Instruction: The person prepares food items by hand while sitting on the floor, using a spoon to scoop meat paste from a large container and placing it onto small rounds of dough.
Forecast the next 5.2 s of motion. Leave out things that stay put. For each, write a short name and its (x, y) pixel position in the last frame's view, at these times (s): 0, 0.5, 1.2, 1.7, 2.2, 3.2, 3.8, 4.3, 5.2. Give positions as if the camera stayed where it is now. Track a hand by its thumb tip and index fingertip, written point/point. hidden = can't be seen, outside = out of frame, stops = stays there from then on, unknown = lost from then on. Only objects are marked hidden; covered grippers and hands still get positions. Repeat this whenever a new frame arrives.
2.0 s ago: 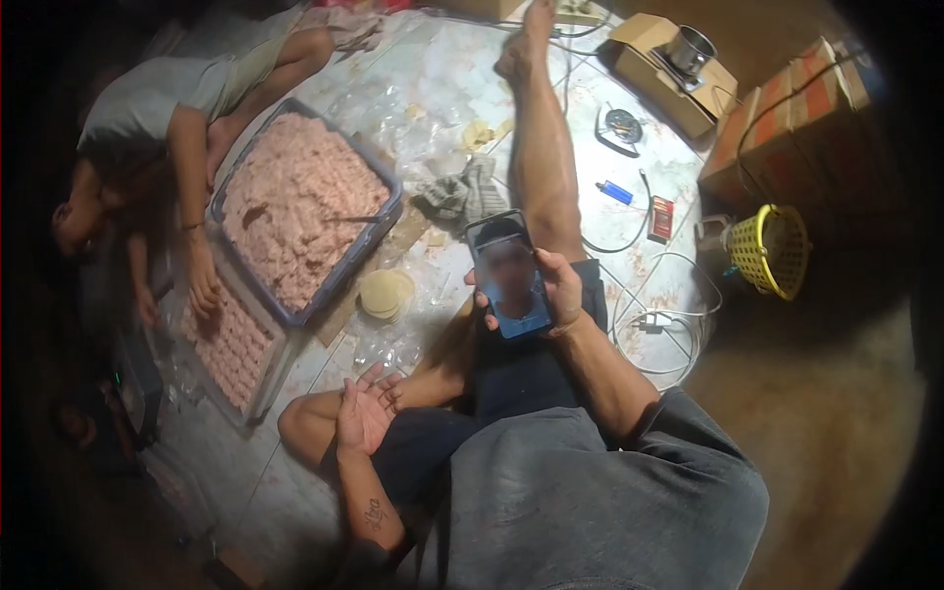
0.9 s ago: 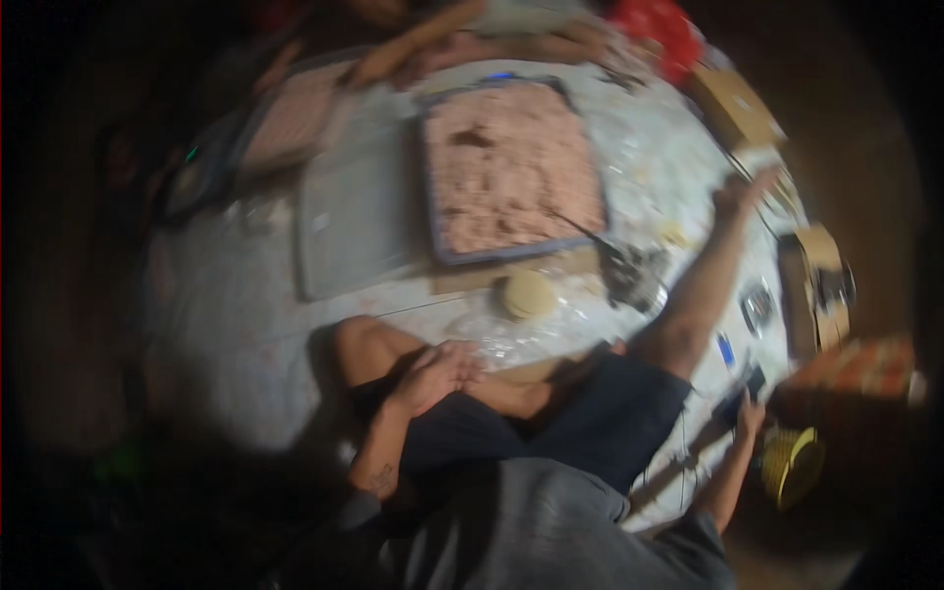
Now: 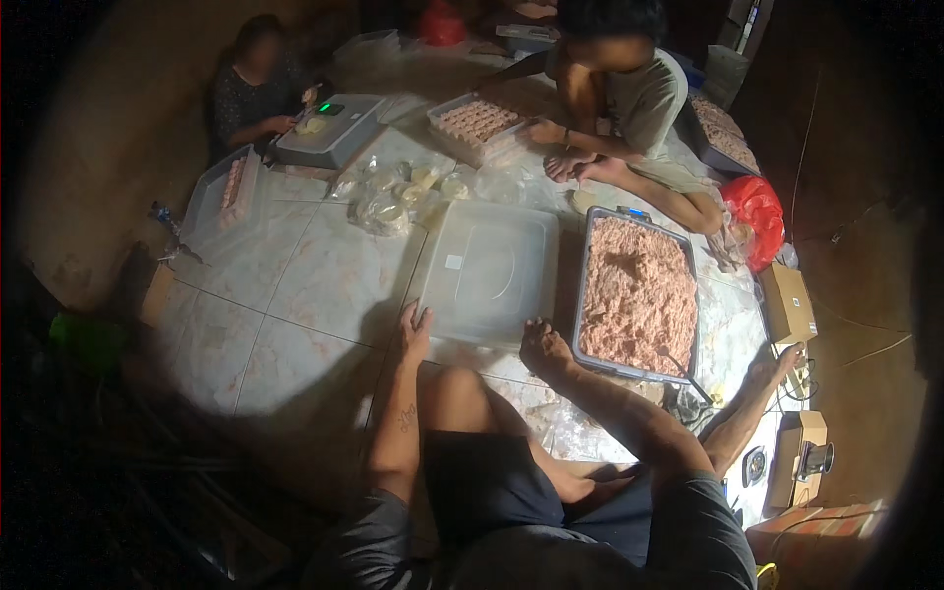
translucent plastic lid: (487, 274) (467, 215) (490, 161) (503, 133) (479, 113) stops
left hand: (433, 309)/(421, 299) (424, 324)/(410, 318) (416, 327)/(398, 318) (415, 324)/(397, 320) (404, 322)/(385, 311) (591, 410)/(596, 395) (588, 413)/(604, 384) (591, 414)/(600, 384) (606, 393)/(617, 388)
right hand: (535, 342)/(532, 321) (561, 263)/(549, 238) (573, 206)/(564, 182) (585, 192)/(575, 164) (597, 425)/(594, 412) (663, 428)/(647, 436) (639, 421)/(634, 424) (623, 410)/(619, 410) (611, 412)/(601, 402)

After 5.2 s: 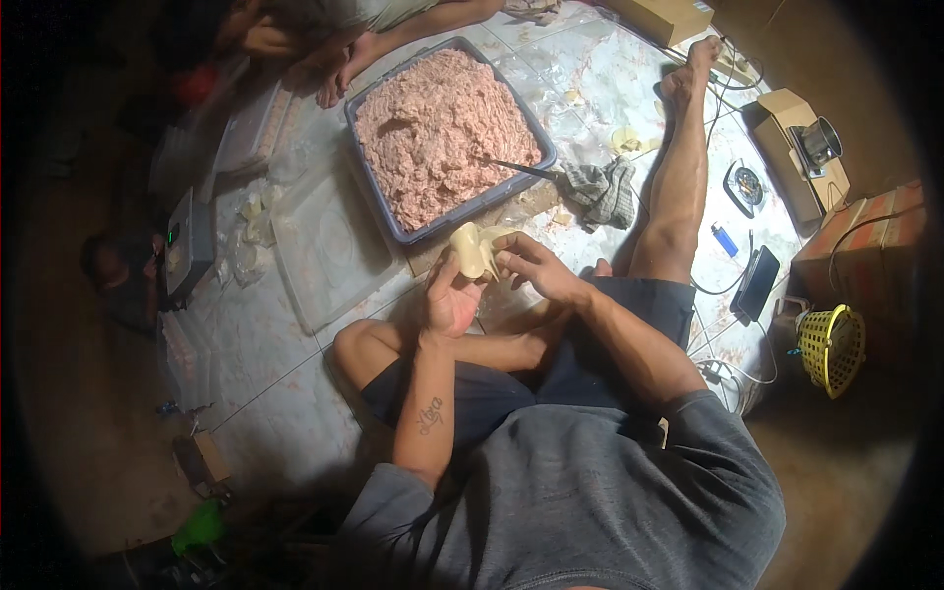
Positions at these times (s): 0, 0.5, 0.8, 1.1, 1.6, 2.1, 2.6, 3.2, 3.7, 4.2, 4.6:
round dough wrapper: (470, 251) (437, 273) (464, 274) (492, 275) (491, 284) (493, 283) (432, 285) (483, 291) (488, 289) stops
round dough wrapper: (487, 257) (529, 246) (504, 266) hidden hidden hidden hidden hidden hidden hidden hidden
left hand: (453, 254)/(473, 235) (431, 274)/(438, 259) (484, 277)/(484, 266) (490, 271)/(488, 266) (482, 275)/(490, 279) (487, 279)/(492, 282) (411, 285)/(427, 271) (475, 282)/(481, 288) (478, 279)/(481, 282) (485, 286)/(486, 285) (487, 287)/(490, 291)
right hand: (500, 257)/(496, 250) (529, 243)/(526, 246) (515, 257)/(512, 261) (507, 265)/(515, 271) (496, 282)/(504, 285) (500, 279)/(508, 284) (531, 234)/(524, 232) (490, 289)/(489, 294) (493, 288)/(496, 290) stops

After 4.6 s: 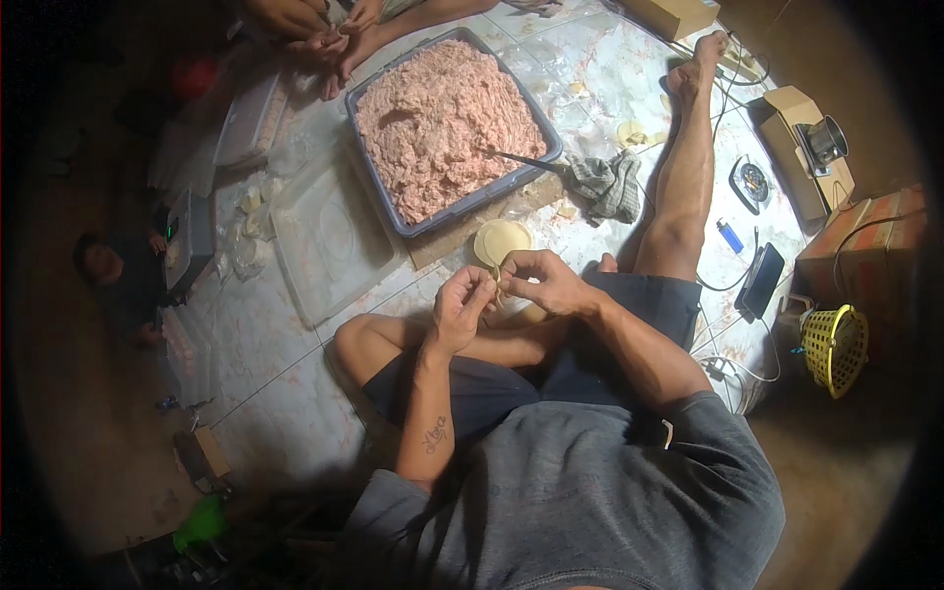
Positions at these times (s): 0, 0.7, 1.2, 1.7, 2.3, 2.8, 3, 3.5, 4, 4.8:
round dough wrapper: (497, 285) (500, 283) (504, 279) (494, 283) (439, 277) (492, 286) (492, 286) (484, 279) (496, 263) (492, 272)
round dough wrapper: hidden hidden hidden hidden (518, 250) (500, 241) hidden hidden hidden hidden
left hand: (491, 282)/(494, 285) (496, 285)/(490, 285) (496, 284)/(493, 284) (485, 281)/(489, 282) (404, 280)/(440, 260) (491, 241)/(469, 230) (489, 275)/(465, 261) (487, 282)/(477, 272) (471, 267)/(476, 252) (477, 268)/(460, 233)
right hand: (504, 284)/(506, 287) (509, 295)/(510, 288) (507, 282)/(507, 284) (504, 278)/(507, 283) (530, 240)/(531, 252) (542, 236)/(549, 230) (538, 239)/(544, 237) (521, 254)/(523, 247) (507, 263)/(510, 257) (514, 255)/(515, 234)

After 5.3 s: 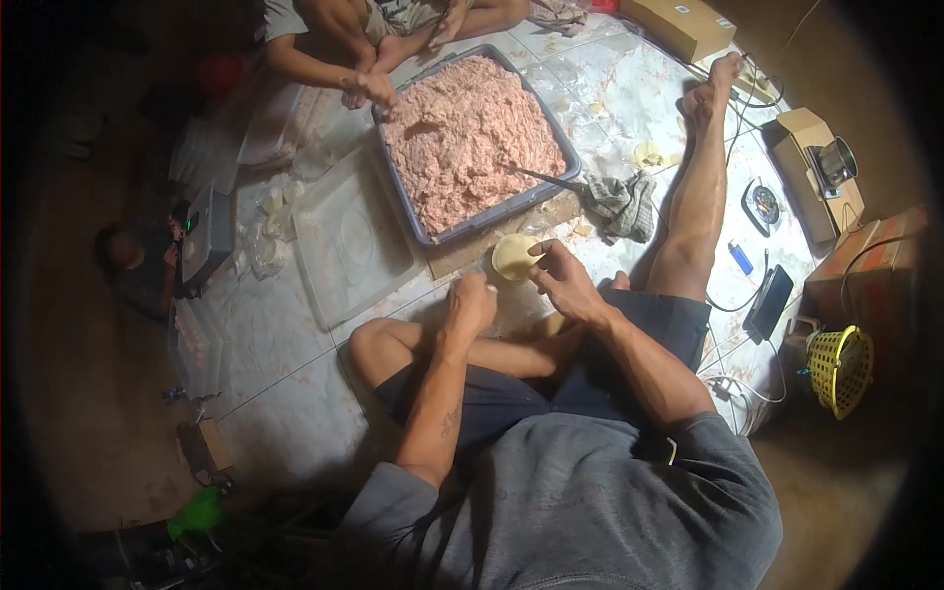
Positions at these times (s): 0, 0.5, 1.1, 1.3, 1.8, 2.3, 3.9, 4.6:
round dough wrapper: (490, 289) (513, 290) (514, 283) (513, 283) (512, 286) (516, 290) (510, 283) (481, 281)
left hand: (482, 283)/(459, 245) (502, 286)/(508, 282) (508, 283)/(510, 278) (506, 283)/(508, 279) (504, 286)/(510, 284) (505, 291)/(512, 294) (508, 283)/(512, 287) (492, 278)/(486, 275)
right hand: (534, 270)/(535, 254) (524, 270)/(526, 270) (522, 282)/(522, 285) (522, 285)/(521, 287) (520, 286)/(522, 286) (522, 290)/(522, 289) (517, 284)/(521, 288) (569, 232)/(566, 238)

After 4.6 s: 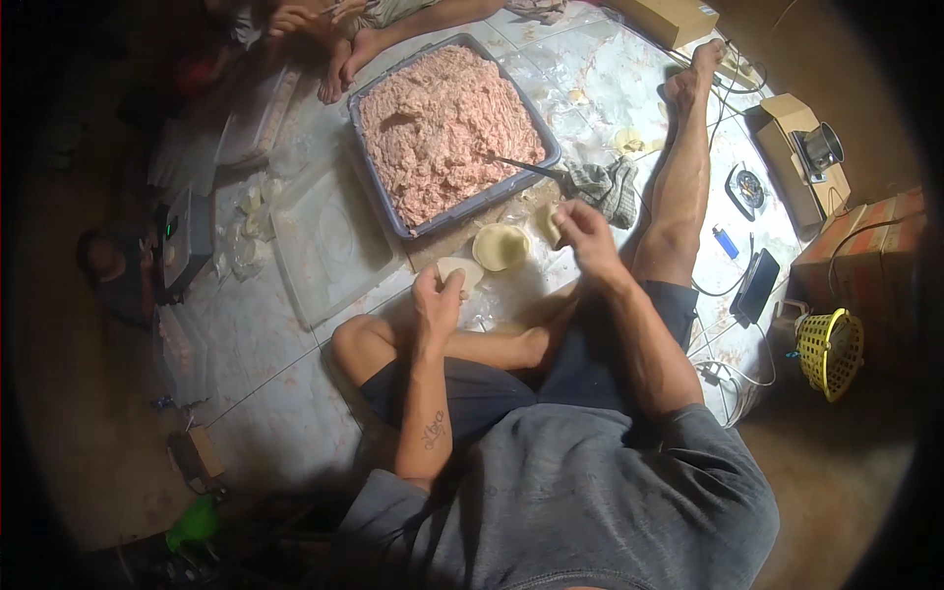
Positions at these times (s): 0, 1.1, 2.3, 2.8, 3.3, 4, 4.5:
round dough wrapper: (459, 274) (510, 297) (494, 273) (485, 293) (485, 316) (479, 275) (490, 274)
round dough wrapper: (547, 224) hidden hidden (506, 286) (506, 239) stops
metal fork: (524, 165) (524, 165) (524, 165) (524, 165) (524, 165) (514, 162) (475, 153)
left hand: (470, 271)/(464, 269) (497, 284)/(504, 285) (508, 276)/(505, 269) (487, 286)/(492, 282) (500, 313)/(502, 302) (485, 267)/(489, 266) (507, 275)/(504, 266)
right hand: (547, 222)/(544, 227) (516, 260)/(516, 259) (507, 268)/(504, 259) (519, 262)/(508, 251) (535, 235)/(526, 231) (538, 157)/(536, 149) (499, 149)/(505, 152)

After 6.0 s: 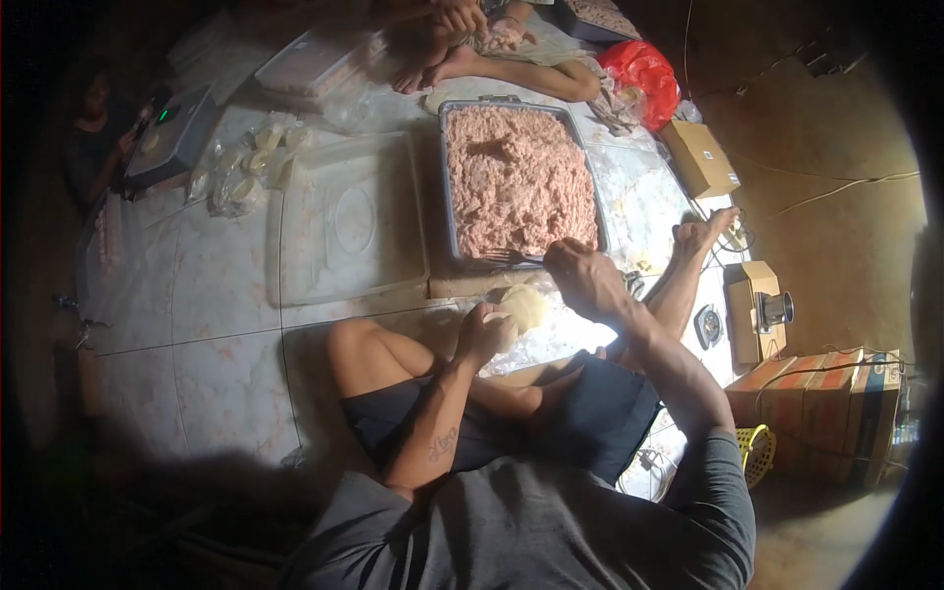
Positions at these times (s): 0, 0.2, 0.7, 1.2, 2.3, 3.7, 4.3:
round dough wrapper: (500, 329) (500, 328) (497, 330) (496, 329) (498, 324) (460, 326) (477, 334)
metal fork: (525, 258) (526, 256) (581, 174) (579, 162) (579, 204) (510, 342) (569, 245)
left hand: (513, 319)/(501, 313) (513, 316)/(505, 314) (511, 319)/(503, 317) (510, 321)/(503, 316) (507, 312)/(510, 307) (425, 292)/(482, 291) (450, 301)/(493, 310)
right hand: (553, 263)/(552, 256) (540, 266)/(531, 251) (607, 183)/(604, 176) (595, 171)/(595, 172) (603, 202)/(604, 205) (548, 363)/(531, 342) (595, 258)/(591, 250)

